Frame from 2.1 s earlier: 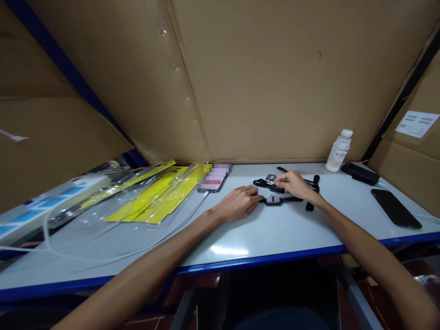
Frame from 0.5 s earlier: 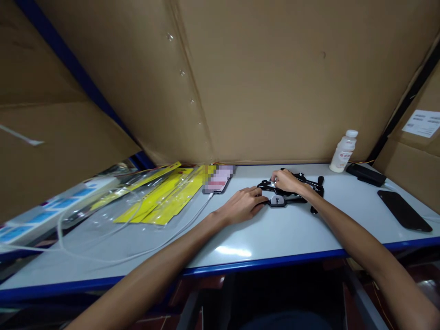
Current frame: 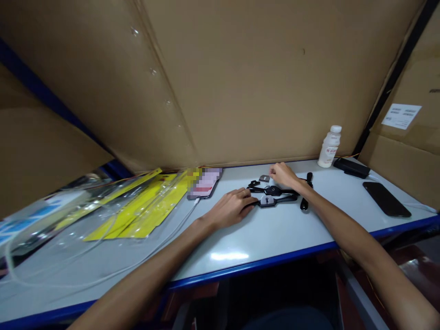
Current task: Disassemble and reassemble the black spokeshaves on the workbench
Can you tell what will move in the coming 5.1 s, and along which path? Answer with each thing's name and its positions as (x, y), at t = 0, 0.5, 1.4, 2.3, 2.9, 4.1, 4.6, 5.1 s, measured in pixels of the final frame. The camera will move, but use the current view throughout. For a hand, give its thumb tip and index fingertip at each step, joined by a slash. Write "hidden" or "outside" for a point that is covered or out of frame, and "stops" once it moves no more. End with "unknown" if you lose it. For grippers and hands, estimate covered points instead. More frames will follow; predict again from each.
small black cap plate: (272, 174) (270, 182) (265, 200) hidden hidden hidden hidden hidden
small silver thumbscrew: hidden hidden hidden (273, 180) (267, 185) hidden (263, 198) (261, 198)

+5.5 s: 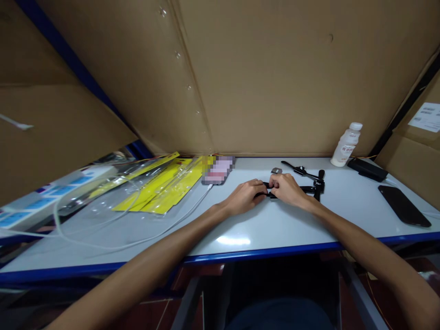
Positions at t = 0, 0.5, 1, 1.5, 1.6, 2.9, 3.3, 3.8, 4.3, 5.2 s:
right hand: (276, 188)/(269, 188) (275, 185)/(273, 189) (279, 189)/(274, 190) (280, 189)/(270, 192) (279, 186)/(270, 188) (278, 187)/(273, 192) (277, 187)/(277, 191) (276, 189)/(280, 196) (275, 186)/(274, 188) (275, 191)/(278, 190)

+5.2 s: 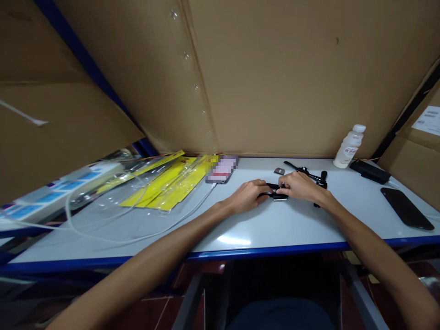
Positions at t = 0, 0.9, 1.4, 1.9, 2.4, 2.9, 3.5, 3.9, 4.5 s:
right hand: (278, 191)/(280, 189) (275, 187)/(282, 195) (277, 185)/(284, 193) (290, 186)/(290, 193) (291, 188)/(290, 196) (291, 188)/(284, 193) (290, 188)/(282, 193) (290, 186)/(277, 190) (288, 187)/(276, 190)

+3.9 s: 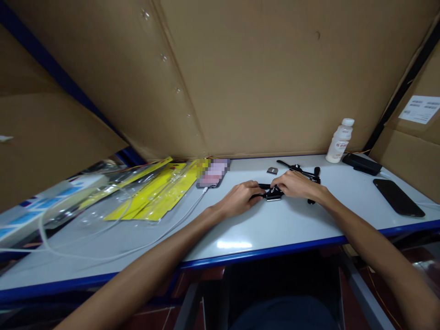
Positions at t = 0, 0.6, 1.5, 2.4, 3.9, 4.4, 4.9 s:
black spokeshave: (267, 186) (267, 186) (267, 186) (267, 186) (267, 186) (285, 186) (283, 184)
right hand: (283, 185)/(271, 190) (281, 186)/(270, 190) (276, 189)/(272, 190) (274, 189)/(272, 189) (289, 164)/(291, 169) (300, 185)/(293, 184) (295, 186)/(292, 185)

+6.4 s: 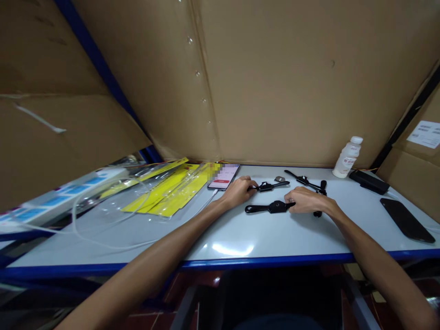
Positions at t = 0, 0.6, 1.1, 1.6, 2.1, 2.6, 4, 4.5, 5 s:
square steel blade: (280, 179) (280, 179) (283, 176) (287, 173) (280, 193) (278, 195) (278, 204) (277, 205) hidden
left hand: (259, 191)/(258, 186) (259, 191)/(259, 185) (258, 189)/(258, 182) (267, 199)/(270, 197) (261, 210)/(262, 207) (254, 207)/(261, 208) (254, 207)/(261, 208) (254, 208)/(261, 208) (260, 207)/(266, 200)
right hand: (294, 210)/(296, 208) (289, 181)/(288, 184) unknown

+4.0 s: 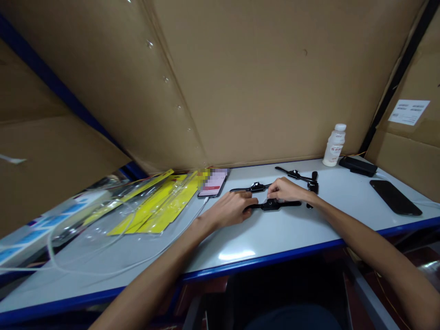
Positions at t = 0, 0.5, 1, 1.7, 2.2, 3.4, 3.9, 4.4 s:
left hand: (247, 208)/(255, 208) (248, 209)/(255, 208) (254, 207)/(260, 199) (264, 212)/(268, 196) (257, 209)/(264, 201) (259, 206)/(262, 206) (260, 208)/(265, 201) (259, 209)/(268, 197)
right hand: (270, 197)/(270, 202) (271, 190)/(271, 194) (302, 184)/(300, 184) (292, 192)/(295, 189) (287, 206)/(274, 197) (286, 203)/(274, 203) (296, 182)/(294, 183) (292, 193)/(293, 190)

